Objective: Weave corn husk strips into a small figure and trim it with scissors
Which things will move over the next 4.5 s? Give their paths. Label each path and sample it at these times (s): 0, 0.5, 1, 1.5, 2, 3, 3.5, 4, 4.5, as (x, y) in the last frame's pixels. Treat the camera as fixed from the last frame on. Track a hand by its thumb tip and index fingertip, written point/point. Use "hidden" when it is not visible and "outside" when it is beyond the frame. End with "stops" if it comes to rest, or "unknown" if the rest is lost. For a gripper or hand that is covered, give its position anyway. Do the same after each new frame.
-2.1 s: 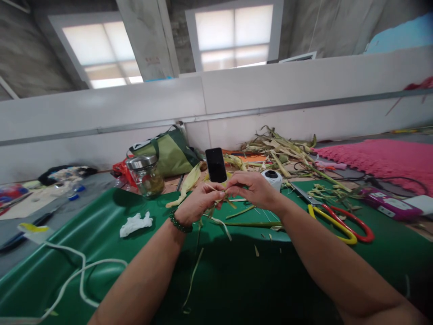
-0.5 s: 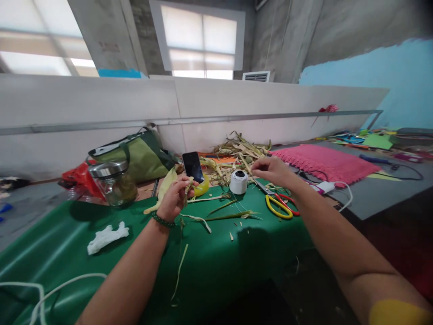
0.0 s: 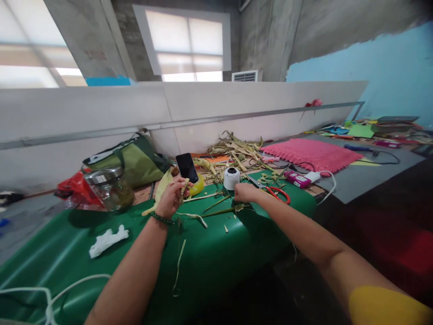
small woven corn husk figure: (185, 186) (185, 186) (184, 180) (185, 176) (170, 175) (194, 179) (194, 180) (201, 183) (200, 184)
left hand: (188, 183)/(185, 182) (188, 183)/(186, 182) (185, 176)/(184, 177) (189, 172)/(188, 171) (172, 173)/(172, 173) (198, 174)/(196, 175) (193, 176)/(191, 178) (208, 180)/(204, 184) (205, 183)/(201, 184)
right hand: (236, 197)/(238, 197) (243, 141)/(246, 146) (213, 132)/(212, 135) (187, 156)/(187, 165) (218, 166)/(216, 163) (202, 186)/(196, 181) (205, 179)/(205, 185) (203, 180)/(207, 185) (206, 182)/(207, 188)

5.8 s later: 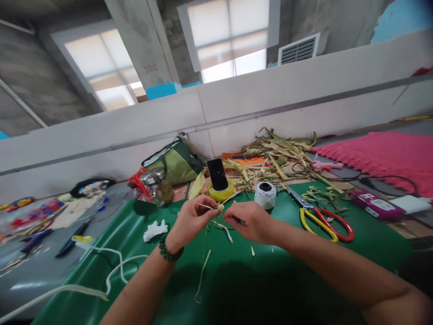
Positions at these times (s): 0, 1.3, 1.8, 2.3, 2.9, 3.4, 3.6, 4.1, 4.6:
small woven corn husk figure: (220, 209) (224, 222) (225, 221) (224, 224) (224, 228) (227, 230) (224, 232) (227, 225) (231, 223)
left hand: (224, 212)/(218, 210) (224, 220)/(225, 218) (226, 220)/(227, 222) (224, 223)/(226, 227) (226, 228)/(229, 232) (227, 228)/(228, 233) (226, 229)/(228, 232) (223, 227)/(231, 209) (222, 226)/(233, 212)

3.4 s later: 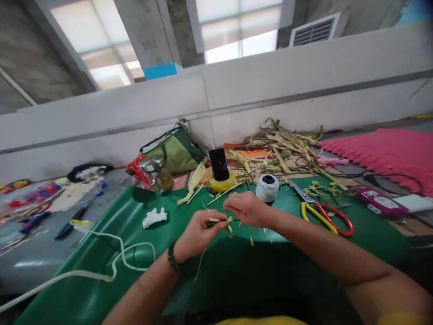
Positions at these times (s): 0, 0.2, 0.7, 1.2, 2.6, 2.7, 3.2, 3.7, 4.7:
small woven corn husk figure: (229, 222) (226, 224) (230, 217) (233, 215) (232, 234) (233, 236) (236, 238) (237, 238) (243, 238)
left hand: (229, 220)/(230, 225) (228, 221)/(229, 223) (225, 219)/(234, 202) (223, 218)/(236, 204) (241, 221)/(235, 223) (242, 223)/(236, 223) (244, 223)/(237, 222) (243, 223)/(235, 220) (236, 219)/(240, 224)
right hand: (228, 216)/(230, 221) (228, 217)/(229, 223) (230, 211)/(224, 214) (234, 211)/(233, 217) (236, 213)/(241, 219) (238, 217)/(238, 220) (239, 209)/(242, 217) (240, 217)/(240, 216) (237, 219)/(239, 221)

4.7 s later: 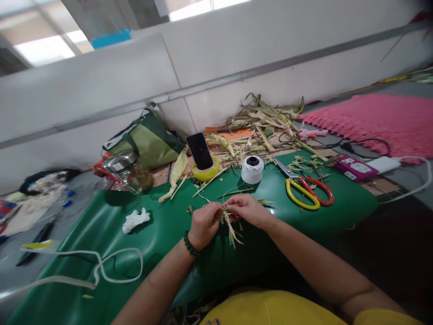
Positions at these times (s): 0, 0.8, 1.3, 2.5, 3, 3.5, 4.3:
left hand: (220, 209)/(226, 212) (217, 208)/(223, 212) (220, 212)/(224, 213) (221, 198)/(215, 209) (222, 201)/(219, 211) (227, 203)/(222, 213) (227, 204)/(223, 211)
right hand: (221, 208)/(224, 209) (223, 206)/(227, 212) (242, 214)/(244, 218) (237, 204)/(246, 210) (228, 208)/(230, 210) (225, 212)/(219, 192) (233, 214)/(237, 224)

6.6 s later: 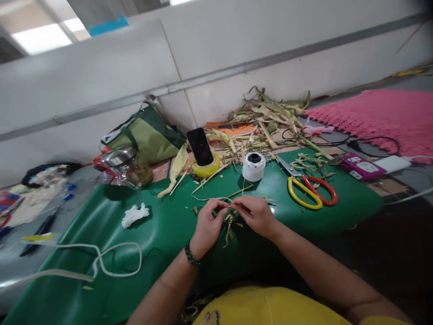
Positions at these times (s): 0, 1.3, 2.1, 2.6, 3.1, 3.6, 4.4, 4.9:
small woven corn husk figure: (229, 224) (232, 226) (229, 215) (227, 213) (229, 211) (230, 213) (229, 214) (227, 220)
left hand: (227, 207)/(228, 209) (223, 218)/(225, 211) (224, 208)/(229, 209) (220, 203)/(224, 203) (225, 206)/(227, 203) stops
right hand: (233, 205)/(230, 207) (230, 215)/(228, 217) (230, 208)/(229, 210) (232, 207)/(229, 210) (231, 208)/(227, 209) (232, 208)/(228, 209) (232, 206)/(230, 208) (231, 210)/(228, 212)

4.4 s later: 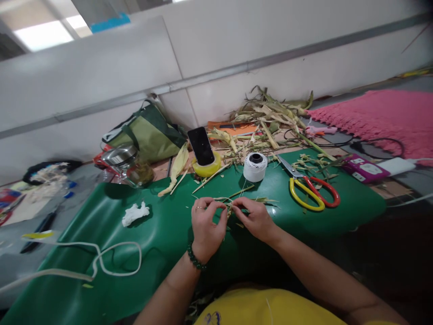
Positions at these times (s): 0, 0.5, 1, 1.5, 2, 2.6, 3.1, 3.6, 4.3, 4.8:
small woven corn husk figure: (230, 215) (228, 221) (228, 222) (227, 220) (229, 212) (230, 219) (233, 228) (237, 223) (231, 209) (230, 208)
scissors with red and yellow handles: (306, 186) (306, 186) (306, 186) (306, 186) (306, 186) (306, 186) (306, 186) (306, 186) (303, 185) (312, 213)
left hand: (224, 206)/(225, 207) (226, 207)/(230, 208) (225, 210)/(226, 214) (227, 208)/(228, 214) (220, 211)/(218, 222) (227, 209)/(226, 219) (239, 214)/(235, 210) (236, 212)/(240, 214) (224, 203)/(223, 206) (220, 203)/(222, 207)
right hand: (233, 206)/(231, 209) (232, 210)/(228, 212) (233, 207)/(231, 209) (233, 208)/(230, 209) (241, 201)/(241, 207) (232, 216)/(226, 209) (234, 205)/(232, 210) (240, 198)/(239, 204) (314, 201)/(308, 181) unknown

